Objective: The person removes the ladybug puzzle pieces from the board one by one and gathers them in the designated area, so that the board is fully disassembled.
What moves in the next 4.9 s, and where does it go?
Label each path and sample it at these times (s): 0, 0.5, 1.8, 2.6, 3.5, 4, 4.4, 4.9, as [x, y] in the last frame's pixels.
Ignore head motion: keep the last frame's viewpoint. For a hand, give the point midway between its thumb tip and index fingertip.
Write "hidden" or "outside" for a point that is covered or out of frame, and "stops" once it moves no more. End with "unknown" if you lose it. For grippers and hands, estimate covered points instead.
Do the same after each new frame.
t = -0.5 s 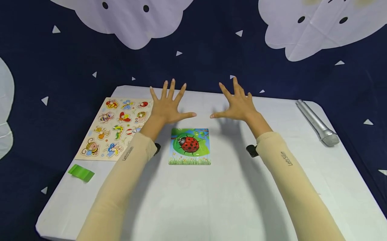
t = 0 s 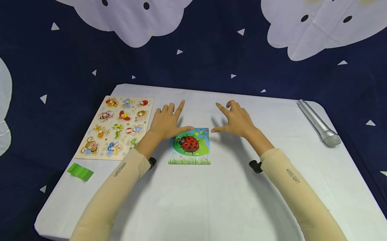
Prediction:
blue and green corner puzzle piece: [203, 135] [203, 135] [203, 135] [202, 134] [199, 132] [235, 130] [266, 136] [269, 138]
left hand: [189, 115] [189, 129] [196, 139] stops
right hand: [214, 117] [210, 129] [203, 138] [203, 136] [200, 134] [235, 132] [265, 138] [267, 139]

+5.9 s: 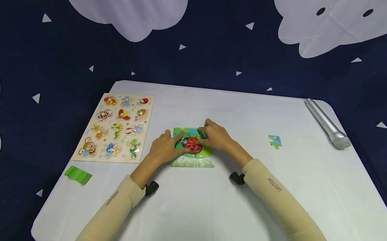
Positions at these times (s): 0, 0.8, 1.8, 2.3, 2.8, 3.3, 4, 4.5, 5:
blue, green and red edge puzzle piece: [193, 134] [193, 134] [196, 133] [240, 130] [253, 137] stops
left hand: [187, 141] [187, 141] [187, 141] [187, 141] [187, 141] [183, 141] [177, 142] stops
right hand: [198, 137] [196, 137] [198, 132] [240, 132] [255, 137] [232, 132] [185, 138] stops

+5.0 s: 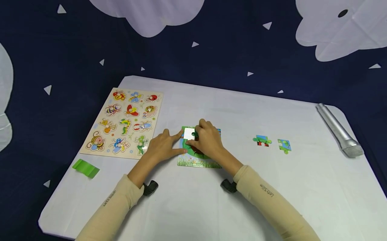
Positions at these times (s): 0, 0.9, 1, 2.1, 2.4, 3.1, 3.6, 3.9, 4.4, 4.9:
green corner puzzle piece with ladybug eye: [189, 133] [189, 133] [189, 133] [189, 133] [200, 132] [242, 135] stops
left hand: [186, 141] [185, 137] [185, 138] [185, 138] [185, 138] [185, 138] [185, 138] [194, 145] [203, 151] [203, 152]
right hand: [192, 138] [192, 137] [192, 137] [192, 137] [203, 133] [244, 137] [243, 136] [224, 145] [216, 149] [216, 149]

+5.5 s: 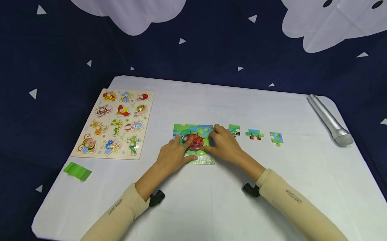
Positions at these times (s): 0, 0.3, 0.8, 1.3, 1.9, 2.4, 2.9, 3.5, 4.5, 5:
red and light green edge puzzle piece: [205, 142] [203, 141] [203, 139] [227, 141] [275, 152] [279, 153] stops
red black-spotted puzzle piece: [194, 144] [194, 144] [194, 144] [194, 144] [194, 144] [194, 144] [194, 144] [194, 144] [194, 141] [230, 148]
left hand: [195, 148] [195, 149] [195, 149] [195, 149] [195, 149] [194, 149] [185, 149] stops
right hand: [206, 144] [203, 141] [203, 140] [225, 143] [272, 152] [268, 152] [218, 145] [194, 143] [195, 143] [230, 149]

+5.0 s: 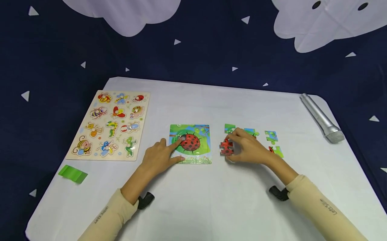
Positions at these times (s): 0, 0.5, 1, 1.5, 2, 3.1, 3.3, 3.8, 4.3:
red black-spotted puzzle piece: [227, 147] [253, 149] stops
green edge puzzle piece with ladybug head: [178, 143] [178, 143] [178, 143] [178, 143] [178, 143] [177, 140] [177, 139] [177, 140] [203, 137]
left hand: [184, 149] [183, 149] [175, 150] stops
right hand: [227, 149] [253, 149] [245, 147] [193, 144] [182, 144] [179, 144] [176, 141] [175, 143] [198, 140]

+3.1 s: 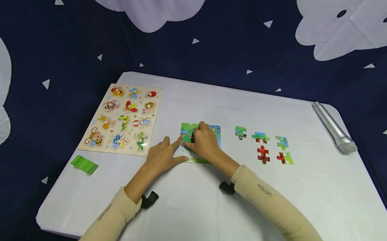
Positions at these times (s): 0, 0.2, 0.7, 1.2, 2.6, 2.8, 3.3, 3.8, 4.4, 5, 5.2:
green edge puzzle piece with ladybug head: [189, 139] [189, 138] [189, 139] [216, 137] [248, 148] stops
light green corner puzzle piece with grass: [214, 158] [214, 158] [214, 158] [214, 158] [214, 158] [213, 157] [213, 154] [215, 154] [269, 170] [292, 175] [292, 175]
left hand: [186, 148] [186, 148] [186, 148] [185, 148] [197, 156] [199, 157] [198, 157] stops
right hand: [190, 143] [187, 140] [186, 141] [209, 141] [218, 154] [214, 155] [212, 155] [213, 156] [269, 170] [282, 173] [261, 166]

